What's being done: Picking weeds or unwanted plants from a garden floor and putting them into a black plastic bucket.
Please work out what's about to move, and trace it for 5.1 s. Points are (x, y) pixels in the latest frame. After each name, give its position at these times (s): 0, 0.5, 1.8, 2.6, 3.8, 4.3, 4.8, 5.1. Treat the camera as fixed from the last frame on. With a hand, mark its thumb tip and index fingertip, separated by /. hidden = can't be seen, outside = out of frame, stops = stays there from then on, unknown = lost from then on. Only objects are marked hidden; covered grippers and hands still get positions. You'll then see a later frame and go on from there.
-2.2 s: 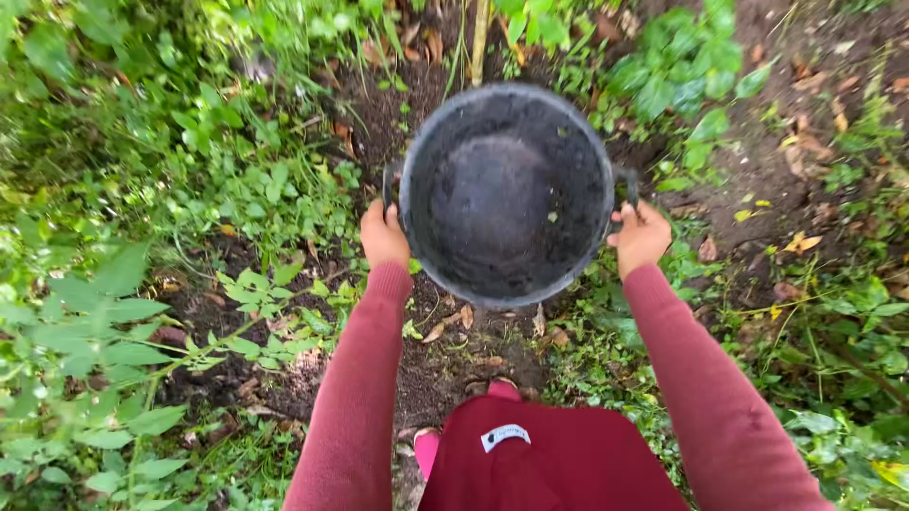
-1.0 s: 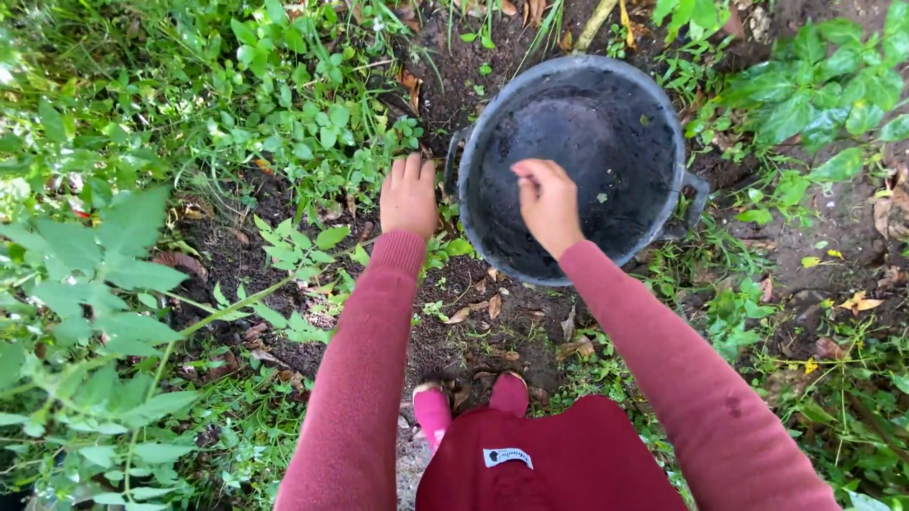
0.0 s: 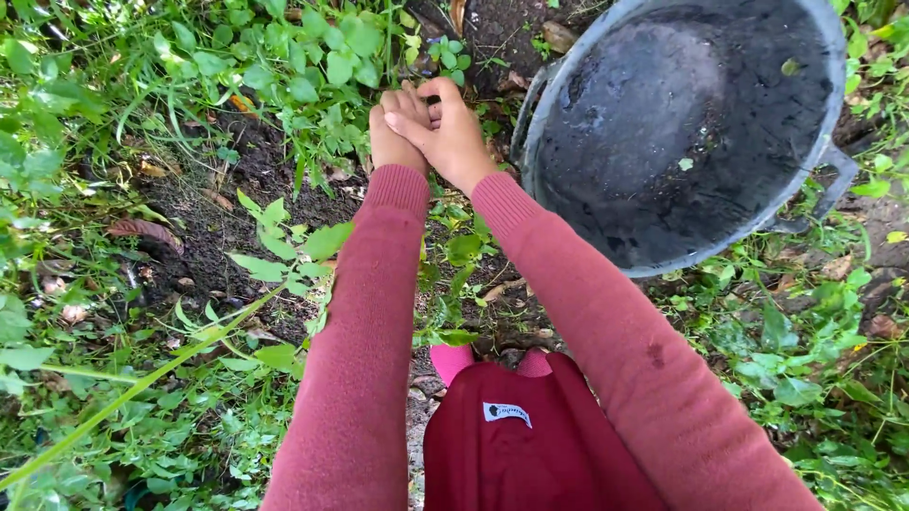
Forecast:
thin weed sprig with narrow leaves: hidden (436, 116) (440, 96) (671, 90) (625, 115) (612, 130) stops
left hand: (415, 120)/(404, 79) (425, 133)/(418, 132) (432, 143)/(432, 130) (617, 142)/(646, 99) (576, 121)/(591, 95) (423, 84)/(433, 44) (410, 96)/(416, 63) (381, 66)/(384, 12)
right hand: (390, 121)/(420, 89) (426, 103)/(441, 97) (450, 87)/(451, 89) (681, 96)/(680, 85) (640, 70)/(631, 66) (510, 52)/(500, 46) (453, 37)/(450, 26) (425, 32)/(414, 20)

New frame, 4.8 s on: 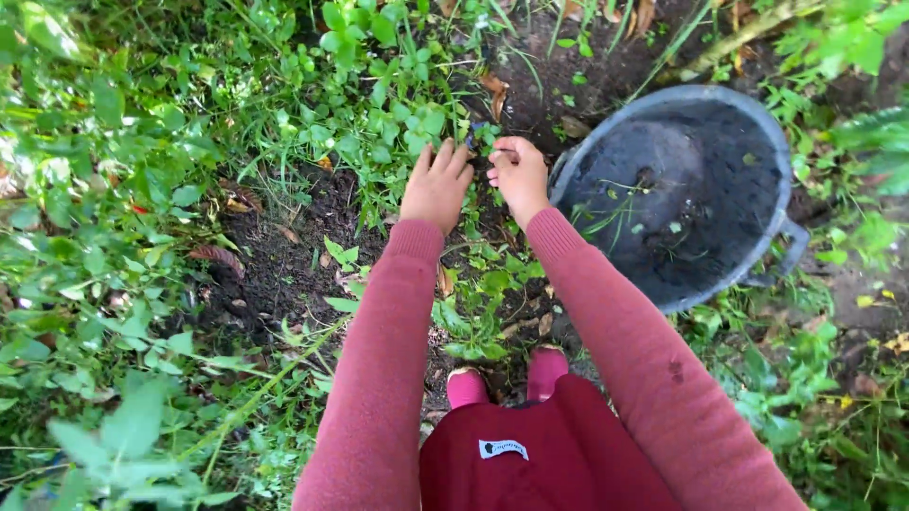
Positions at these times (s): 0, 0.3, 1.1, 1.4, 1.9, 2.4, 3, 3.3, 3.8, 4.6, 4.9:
small leafy weed with brown roots: hidden (434, 125) (431, 141) (430, 140) (421, 139) (437, 154) (532, 172) (611, 197) (613, 207) (542, 208) (542, 208)
tall tomato plant with serrated leaves: (227, 419) (227, 419) (227, 419) (227, 419) (227, 419) (227, 419) (227, 419) (227, 419) (227, 419) (219, 322) (231, 318)
left hand: (459, 187)/(466, 165) (440, 165)/(447, 130) (410, 151)/(410, 158) (408, 154)/(411, 161) (406, 164)/(407, 167) (445, 182)/(440, 178) (537, 185)/(528, 181) (615, 203)/(609, 202) (597, 199)/(592, 190) (353, 160)/(340, 145) (320, 248)/(315, 243)
right hand: (495, 150)/(493, 142) (474, 144)/(467, 135) (446, 134)/(449, 142) (451, 138)/(453, 142) (448, 156)/(448, 162) (453, 163)/(447, 165) (544, 177)/(539, 165) (628, 189)/(633, 179) (639, 195)/(643, 177) (499, 168)/(488, 154) (346, 202)/(338, 185)

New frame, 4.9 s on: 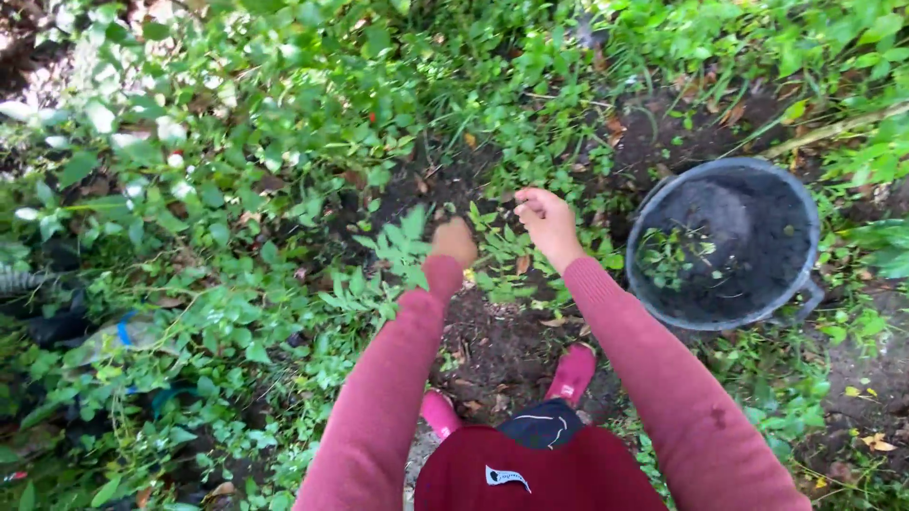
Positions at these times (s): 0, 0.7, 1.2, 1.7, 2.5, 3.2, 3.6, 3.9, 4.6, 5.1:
tall tomato plant with serrated leaves: (405, 270) (487, 325) (554, 348) (495, 327) stops
left hand: (466, 235)/(462, 230) (493, 262)/(485, 263) (482, 230)/(480, 224) (494, 211)/(496, 209) (496, 192)/(497, 186) (495, 189)/(499, 169) (494, 182)/(489, 173) (500, 181)/(486, 177) (496, 191)/(493, 184) (500, 186)/(496, 181)
right hand: (520, 209)/(517, 195) (509, 273)/(499, 265) (503, 271)/(498, 279) (525, 208)/(518, 208) (527, 184)/(520, 186) (517, 167)/(515, 179) (506, 178)/(504, 186) (501, 181)/(499, 185) (506, 186)/(501, 190) (503, 211)/(504, 218)

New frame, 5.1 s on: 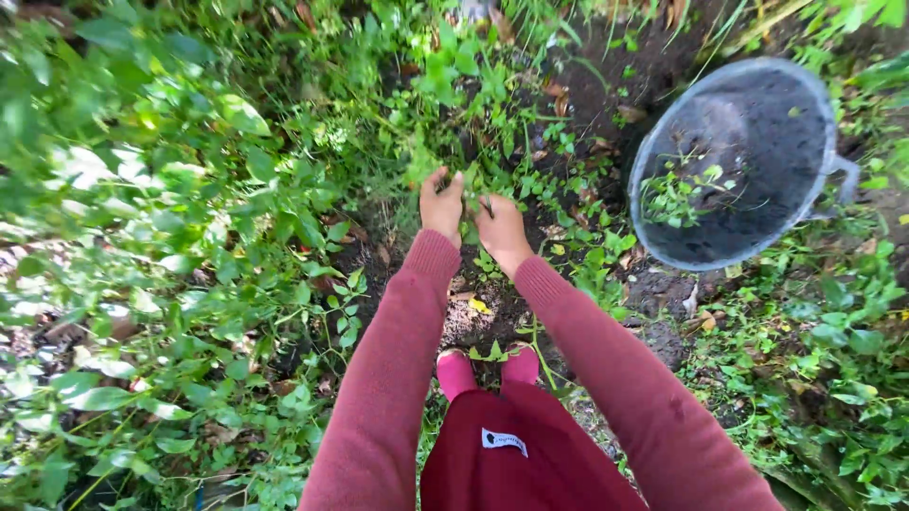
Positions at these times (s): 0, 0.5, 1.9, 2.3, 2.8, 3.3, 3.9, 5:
long thick-stemmed weed with roots: (452, 168) (549, 230) outside outside outside (798, 215) (751, 208) (752, 244)
left hand: (457, 176)/(449, 171) (540, 247)/(527, 215) outside outside (884, 299)/(878, 268) (691, 253)/(685, 244) (657, 246)/(646, 230) (522, 231)/(520, 221)
right hand: (473, 207)/(477, 214) (578, 259)/(579, 258) outside outside (906, 315)/(904, 289) (759, 252)/(765, 247) (739, 228)/(750, 216) (592, 213)/(594, 205)

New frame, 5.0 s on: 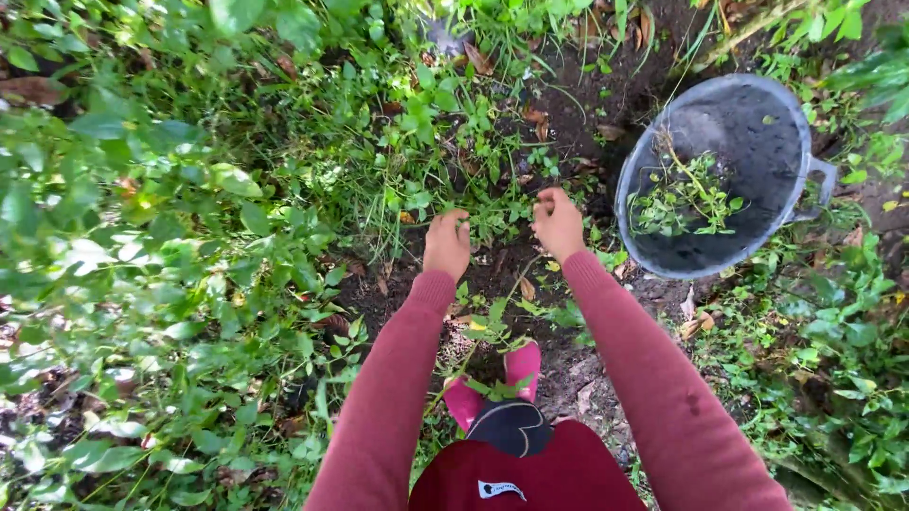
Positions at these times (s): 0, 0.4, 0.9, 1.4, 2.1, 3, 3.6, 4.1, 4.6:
handful of leafy green weeds: hidden hidden (492, 167) (492, 167) (467, 172) (463, 182) (467, 174) (464, 171) (471, 185)
left hand: (464, 226)/(463, 217) (504, 212)/(508, 192) (530, 194)/(534, 177) (513, 189)/(510, 190) (468, 204)/(458, 165) (457, 196)/(460, 182) (461, 194)/(446, 166) (463, 186)/(459, 180) (464, 203)/(463, 188)
right hand: (537, 205)/(540, 197) (543, 201)/(558, 180) (545, 202)/(545, 194) (538, 204)/(538, 204) (490, 194)/(486, 160) (477, 210)/(471, 195) (490, 179)/(488, 153) (484, 172)/(476, 163) (483, 192)/(479, 181)

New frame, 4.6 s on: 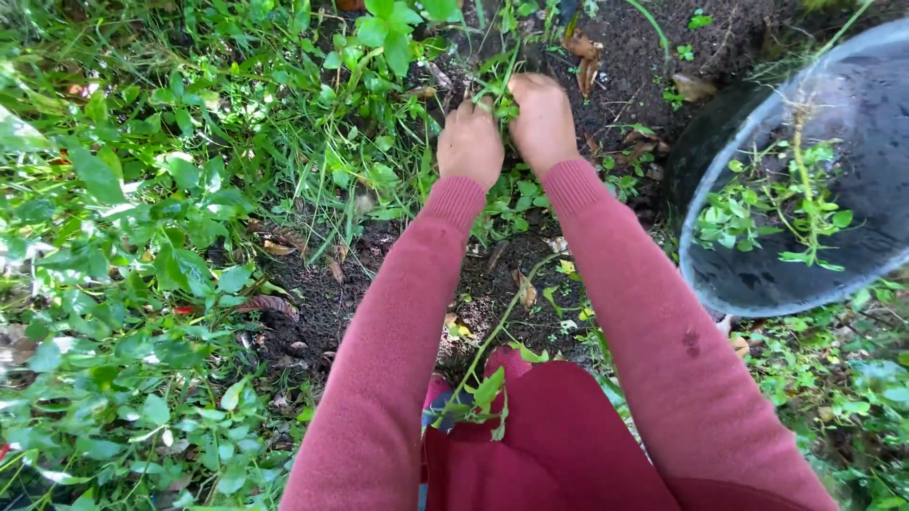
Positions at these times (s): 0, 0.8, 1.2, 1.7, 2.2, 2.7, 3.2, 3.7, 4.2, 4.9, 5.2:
handful of leafy green weeds: (500, 94) (695, 147) outside outside outside (882, 146) stops
left hand: (488, 125)/(486, 103) (663, 164)/(669, 140) outside outside outside (499, 127)/(498, 62) (466, 88)/(475, 15) (472, 66)/(477, 60) (407, 77)/(400, 77) (445, 156)/(417, 127) (414, 148)/(417, 143)
right hand: (516, 106)/(510, 88) (701, 196)/(714, 143) outside outside outside (617, 128)/(628, 93) (535, 68)/(560, 48) (537, 76)/(539, 72) (534, 83)/(524, 67) (432, 89)/(472, 98) (466, 102)/(472, 98)

